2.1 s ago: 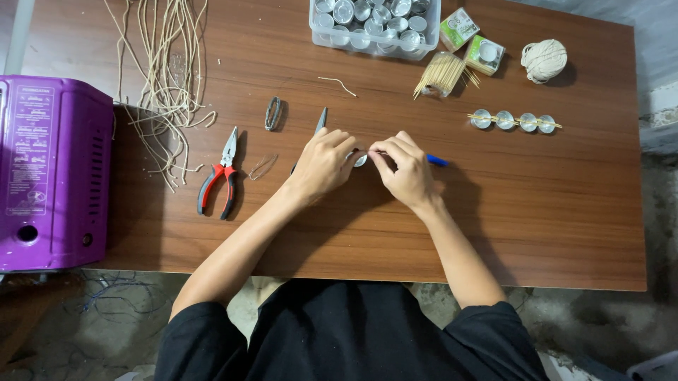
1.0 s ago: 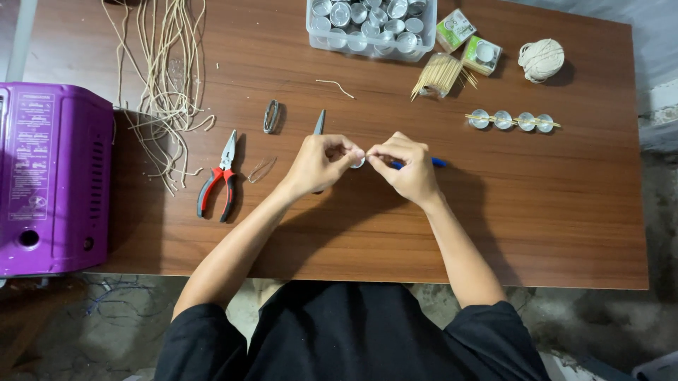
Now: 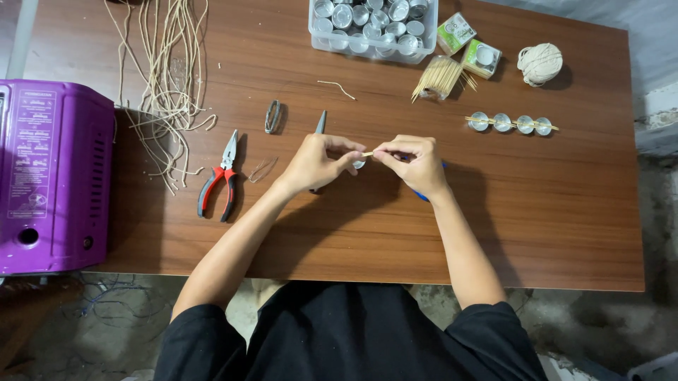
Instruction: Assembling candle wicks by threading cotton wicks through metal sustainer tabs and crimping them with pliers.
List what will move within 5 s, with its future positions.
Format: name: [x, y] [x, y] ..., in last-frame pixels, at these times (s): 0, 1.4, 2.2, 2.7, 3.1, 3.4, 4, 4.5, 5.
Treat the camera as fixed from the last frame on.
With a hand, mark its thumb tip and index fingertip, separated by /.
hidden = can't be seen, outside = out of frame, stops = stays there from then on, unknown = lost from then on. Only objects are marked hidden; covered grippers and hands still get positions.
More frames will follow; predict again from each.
pair of wooden toothpicks: [366, 155] [353, 155] [356, 145] [353, 160] [354, 156] [353, 147] [351, 148] [354, 169] [347, 149]
left hand: [358, 157]/[366, 152] [366, 153]/[366, 154] [360, 142]/[357, 142] [362, 159]/[358, 167] [361, 158]/[358, 155] [361, 146]/[357, 143] [362, 146]/[364, 153] [356, 175]/[356, 178] [360, 148]/[361, 145]
right hand: [377, 153]/[375, 153] [372, 155]/[369, 154] [369, 150]/[368, 150] [367, 160]/[365, 160] [370, 157]/[369, 157] [369, 149]/[367, 150] [365, 157]/[365, 146] [366, 166]/[364, 165] [366, 155]/[365, 148]

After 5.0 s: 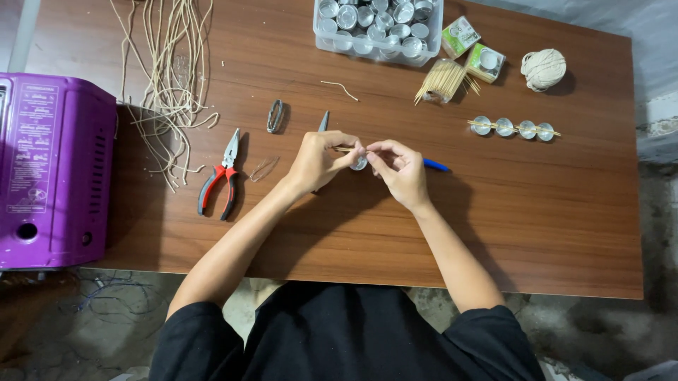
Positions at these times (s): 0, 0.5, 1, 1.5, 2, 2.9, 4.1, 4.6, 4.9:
pair of wooden toothpicks: [351, 150] [354, 154] [360, 161] [360, 149] [362, 143] [359, 138] [359, 143] stops
blue-handled wire cutters: [427, 164] [427, 164] [427, 164] [427, 164] [427, 164] [410, 167] [394, 160] [395, 163] [400, 163]
left hand: [363, 150]/[365, 146] [365, 152]/[371, 157] [368, 167]/[371, 172] [370, 149]/[373, 147] [363, 142]/[361, 136] [356, 136]/[352, 139] [364, 143]/[355, 144] stops
right hand: [369, 156]/[368, 149] [372, 156]/[372, 154] [380, 163]/[376, 164] [377, 151]/[379, 154] [377, 150]/[377, 145] [401, 189]/[399, 153] [391, 179]/[388, 150] [395, 181]/[391, 154] [397, 180]/[393, 153]

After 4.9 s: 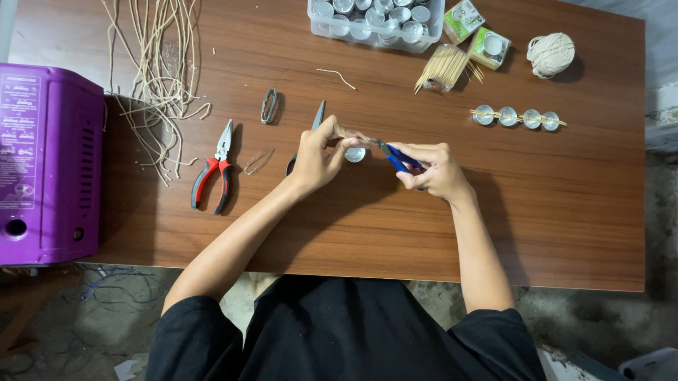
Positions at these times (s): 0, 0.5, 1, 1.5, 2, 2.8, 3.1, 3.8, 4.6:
pair of wooden toothpicks: [356, 139] [358, 132] [366, 137] [367, 147] [365, 153] [368, 155] stops
left hand: [363, 138]/[354, 141] [357, 130]/[350, 136] [366, 137]/[359, 142] [367, 145]/[361, 148] [373, 150]/[364, 152] [370, 152]/[361, 155] [373, 156]/[364, 156] [372, 148]/[366, 153] [378, 151]/[376, 145]
right hand: [394, 173]/[390, 146] [399, 168]/[403, 135] [375, 151]/[378, 140] [377, 150]/[378, 149] [379, 154]/[378, 151] [380, 164]/[377, 157] [382, 160]/[378, 156] stops

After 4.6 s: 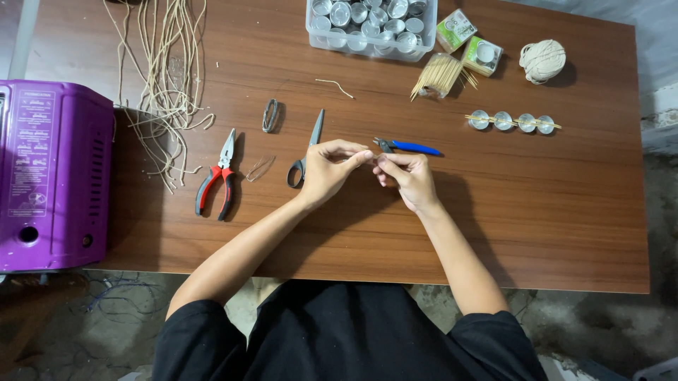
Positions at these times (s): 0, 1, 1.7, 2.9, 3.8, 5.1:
pair of wooden toothpicks: [371, 158] [365, 147] [374, 153] [382, 155] [388, 155] [378, 151]
right hand: [379, 162]/[376, 158] [371, 166]/[376, 145] [383, 155]/[383, 150] [390, 154]/[390, 154] [390, 151]/[393, 146] [389, 151]/[386, 151]

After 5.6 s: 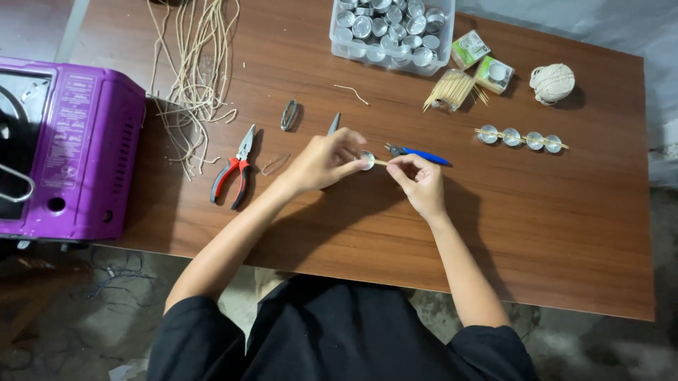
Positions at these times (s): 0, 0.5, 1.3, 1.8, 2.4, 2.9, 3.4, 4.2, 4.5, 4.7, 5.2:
pair of wooden toothpicks: [377, 162] [361, 185] stops
gray-handled scissors: [333, 128] [333, 128] [333, 128] [316, 151] [375, 126] [412, 129] [405, 129] [399, 133] [397, 137] [397, 139] [427, 122]
short length of cotton string: [354, 90] [354, 90] [354, 90] [354, 90] hidden hidden [374, 93] [378, 112] [377, 113] [376, 114] [356, 101]
left hand: [366, 166]/[363, 144] [260, 155]/[251, 149] [323, 123]/[318, 119] [325, 128]/[318, 126] [391, 106]/[387, 107] [368, 109]/[381, 81] [367, 95]/[367, 88] [386, 116]/[386, 115] [386, 117]/[386, 117] [385, 117]/[385, 117] [346, 104]/[346, 96]
right hand: [388, 166]/[390, 162] [374, 188]/[376, 185] [397, 165]/[404, 146] [354, 173]/[354, 164] [385, 155]/[378, 135] [407, 162]/[402, 140] [410, 152]/[395, 150] [391, 153]/[387, 151] [386, 162]/[387, 148] [387, 162]/[387, 148] [414, 142]/[416, 127]

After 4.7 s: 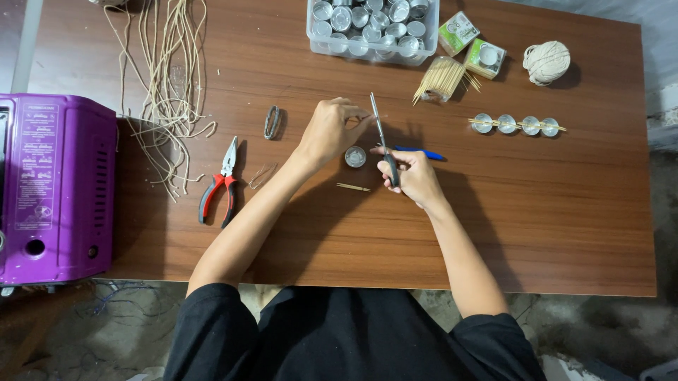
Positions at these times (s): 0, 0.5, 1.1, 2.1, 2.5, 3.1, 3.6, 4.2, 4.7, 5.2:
pair of wooden toothpicks: [353, 187] [353, 187] [353, 187] [353, 187] [353, 187] [359, 176] [370, 162] [368, 162] [367, 159] [365, 155]
gray-handled scissors: [385, 147] [415, 127] [380, 125] [314, 115] [309, 121] stops
short length of cotton string: [361, 116] [339, 100] stops
tiny cotton wick piece: hidden [374, 115] [374, 115] [368, 129] [360, 147] [349, 139] [365, 151] [365, 154] [365, 155] [365, 160]
left hand: [371, 119]/[371, 119] [330, 105]/[329, 96] [401, 153]/[397, 132] [329, 141]/[308, 112] [357, 144]/[356, 141] [347, 136]/[345, 127] [367, 154]/[362, 147] [367, 156]/[364, 150] [360, 157]/[362, 153] [362, 159]/[363, 156]
right hand: [377, 165]/[376, 149] [404, 143]/[405, 126] [384, 146]/[380, 136] [375, 130]/[376, 130] [365, 151]/[365, 146] [366, 181]/[361, 174] [370, 171]/[370, 166] [367, 169]/[369, 164] [368, 168]/[368, 162] [370, 165]/[373, 146]

